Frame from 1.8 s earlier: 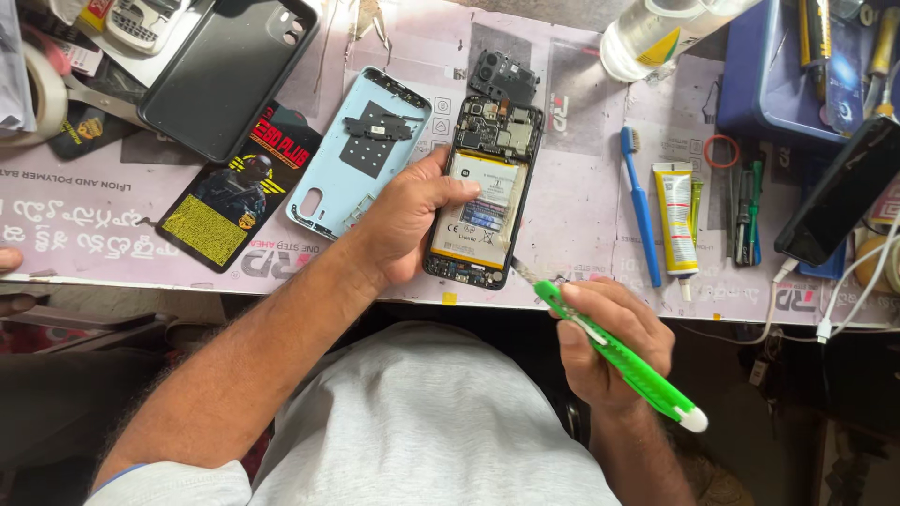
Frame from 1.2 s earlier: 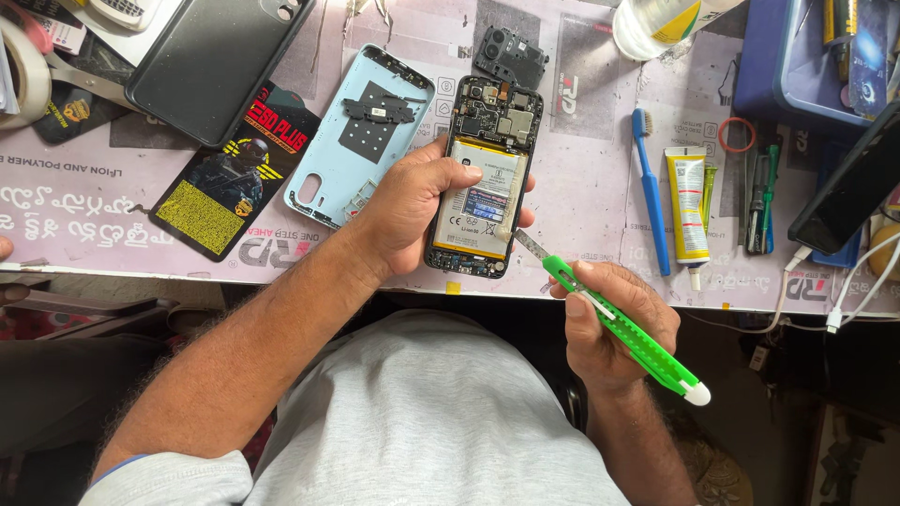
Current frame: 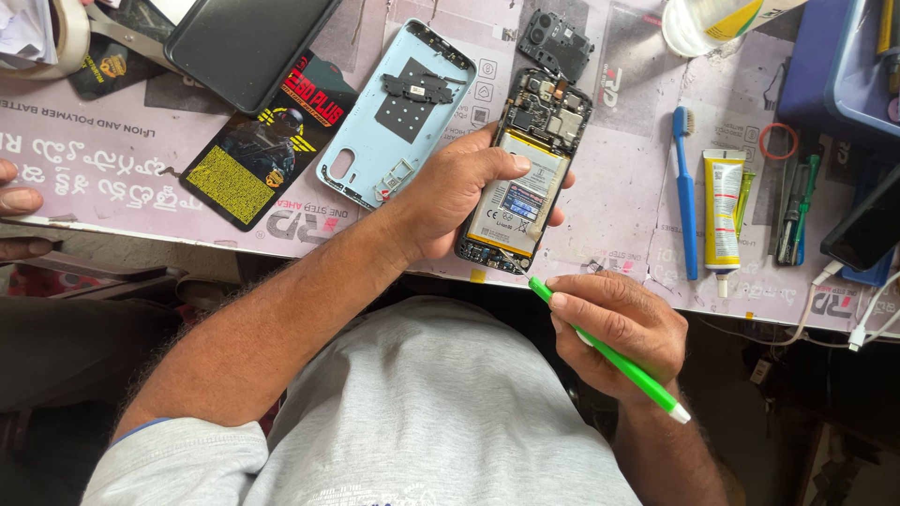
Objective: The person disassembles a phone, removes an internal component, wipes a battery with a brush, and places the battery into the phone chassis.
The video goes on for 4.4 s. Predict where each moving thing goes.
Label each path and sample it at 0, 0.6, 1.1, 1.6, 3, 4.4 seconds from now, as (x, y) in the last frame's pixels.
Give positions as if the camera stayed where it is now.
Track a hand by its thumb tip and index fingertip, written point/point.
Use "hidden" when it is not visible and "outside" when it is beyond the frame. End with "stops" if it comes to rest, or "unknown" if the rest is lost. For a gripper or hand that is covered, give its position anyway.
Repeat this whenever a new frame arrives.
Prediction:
black opened phone chassis: (525, 171) (527, 171) (518, 177) (532, 160) (545, 189) (542, 203)
green utility knife: (606, 349) (561, 348) (585, 350) (750, 333) (756, 201) (756, 201)
white and yellow phone battery: (519, 194) (522, 197) (542, 192) (550, 198) (633, 233) (633, 233)
left hand: (520, 159)/(555, 148) (521, 129)/(559, 156) (518, 125)/(554, 149) (536, 168)/(555, 150) (540, 182)/(576, 179) (533, 198)/(559, 196)
right hand: (549, 304)/(555, 295) (527, 320)/(527, 309) (548, 313)/(546, 313) (677, 286)/(685, 284) (636, 216)/(651, 201) (623, 168)/(603, 147)

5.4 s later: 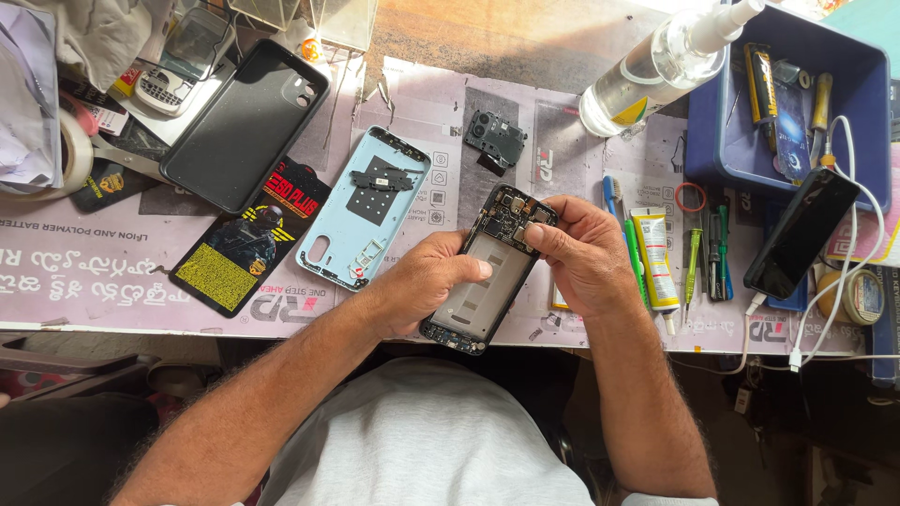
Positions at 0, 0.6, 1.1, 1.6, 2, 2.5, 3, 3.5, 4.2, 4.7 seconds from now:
black opened phone chassis: (488, 270) (505, 259) (501, 265) (494, 268) (479, 285) (469, 292) (480, 262) (475, 250) (483, 275) (493, 271)
left hand: (485, 266)/(504, 264) (461, 307)/(443, 245) (412, 347)/(401, 304) (463, 290)/(451, 238) (474, 272)/(490, 243) (462, 268)/(483, 249) (473, 245)/(491, 226) (464, 233)/(481, 212) (484, 246)/(484, 198) (497, 276)/(496, 227)
right hand: (536, 231)/(531, 212) (542, 213)/(535, 201) (523, 218)/(521, 199) (521, 222)/(520, 201) (532, 240)/(529, 204) (521, 262)/(526, 216) (522, 270)/(528, 216) (484, 332)/(490, 259) (524, 261)/(514, 239) (512, 264)/(526, 228)

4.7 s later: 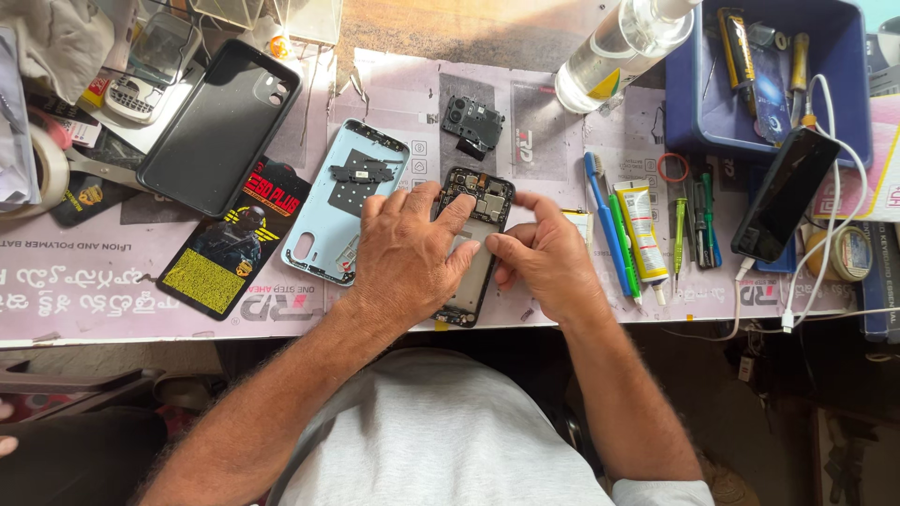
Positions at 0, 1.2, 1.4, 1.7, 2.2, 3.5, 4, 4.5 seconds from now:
black opened phone chassis: (471, 245) (462, 243) (464, 238) (464, 238) (475, 240) (496, 303) stops
left hand: (476, 250)/(471, 201) (448, 312)/(448, 286) (452, 288)/(444, 281) (450, 292)/(437, 286) (449, 299)/(445, 284) (459, 255)/(470, 212) (462, 249)/(474, 217) (466, 251)/(479, 215)
right hand: (490, 237)/(502, 201) (476, 236)/(483, 211) (476, 244)/(485, 228) (482, 223)/(486, 183) (495, 226)/(494, 168) (503, 236)/(482, 208) stops

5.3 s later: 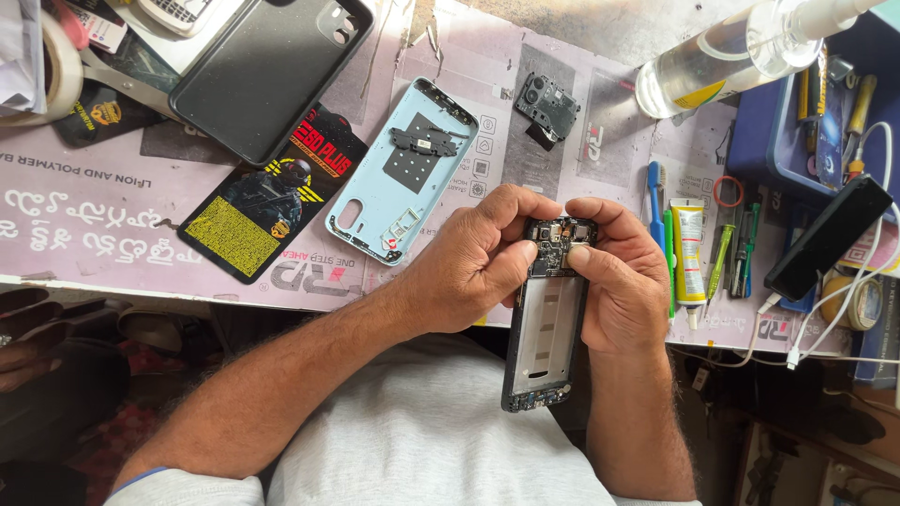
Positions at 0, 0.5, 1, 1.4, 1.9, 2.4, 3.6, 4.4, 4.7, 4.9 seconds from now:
black opened phone chassis: (548, 315) (552, 316) (544, 319) (546, 323) (560, 328) (566, 327) (501, 274) (488, 291) stops
left hand: (523, 247)/(552, 215) (538, 254)/(557, 220) (531, 244)/(550, 217) (527, 278)/(560, 213) (535, 267)/(566, 224) (544, 268)/(565, 222) (498, 243)/(538, 160) (511, 289)/(547, 179) (507, 289)/(549, 184) (513, 292)/(550, 189)
right hand: (581, 253)/(575, 207) (583, 253)/(578, 210) (560, 246)/(530, 207) (563, 246)/(523, 204) (568, 247)/(517, 207) (567, 246)/(517, 225) (538, 230)/(570, 186) (548, 212)/(536, 207) (563, 218)/(544, 211) (569, 225)/(546, 215)

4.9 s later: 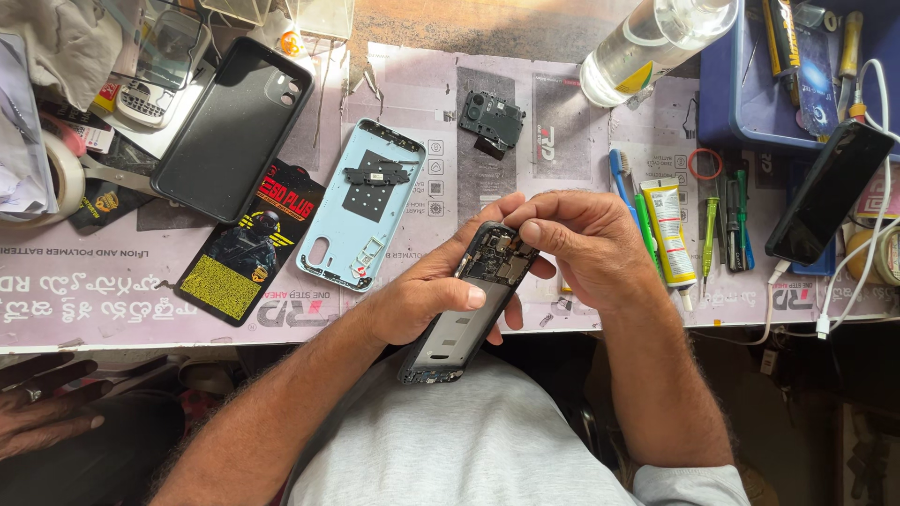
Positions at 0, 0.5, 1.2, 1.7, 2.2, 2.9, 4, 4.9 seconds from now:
black opened phone chassis: (465, 302) (469, 306) (469, 305) (464, 300) (484, 293) (488, 299) (487, 305) (479, 303)
left hand: (477, 297)/(515, 197) (481, 298)/(524, 201) (481, 298)/(516, 198) (472, 290)/(510, 196) (516, 290)/(502, 192) (524, 307)/(504, 204) (524, 323)/(508, 210) (478, 255)/(508, 213)
right hand: (535, 228)/(515, 222) (532, 240)/(517, 231) (532, 231)/(516, 224) (524, 226)/(518, 211) (514, 261)/(524, 232) (508, 257)/(512, 236) (518, 267)/(516, 250) (504, 261)/(508, 244)

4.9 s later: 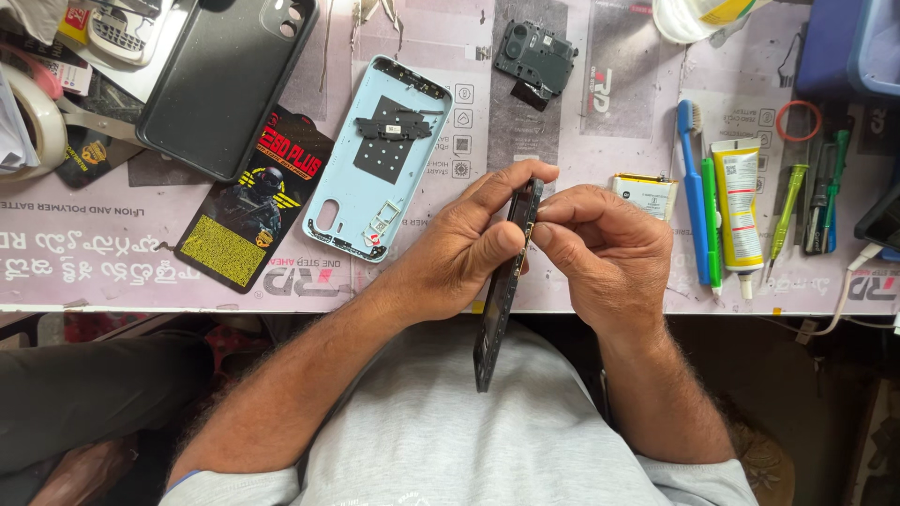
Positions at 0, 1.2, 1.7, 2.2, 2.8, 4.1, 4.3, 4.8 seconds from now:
left hand: (508, 239)/(551, 173) (521, 221)/(545, 173) (519, 217)/(543, 172) (517, 218)/(543, 171) (520, 219)/(543, 169) (512, 217)/(544, 178) (511, 216)/(543, 177) (497, 207)/(541, 175)
right hand: (540, 233)/(548, 213) (541, 229)/(545, 207) (539, 226)/(544, 204) (539, 228)/(544, 206) (540, 227)/(545, 205) (533, 237)/(534, 221) (533, 236)/(534, 220) (523, 232)/(525, 220)

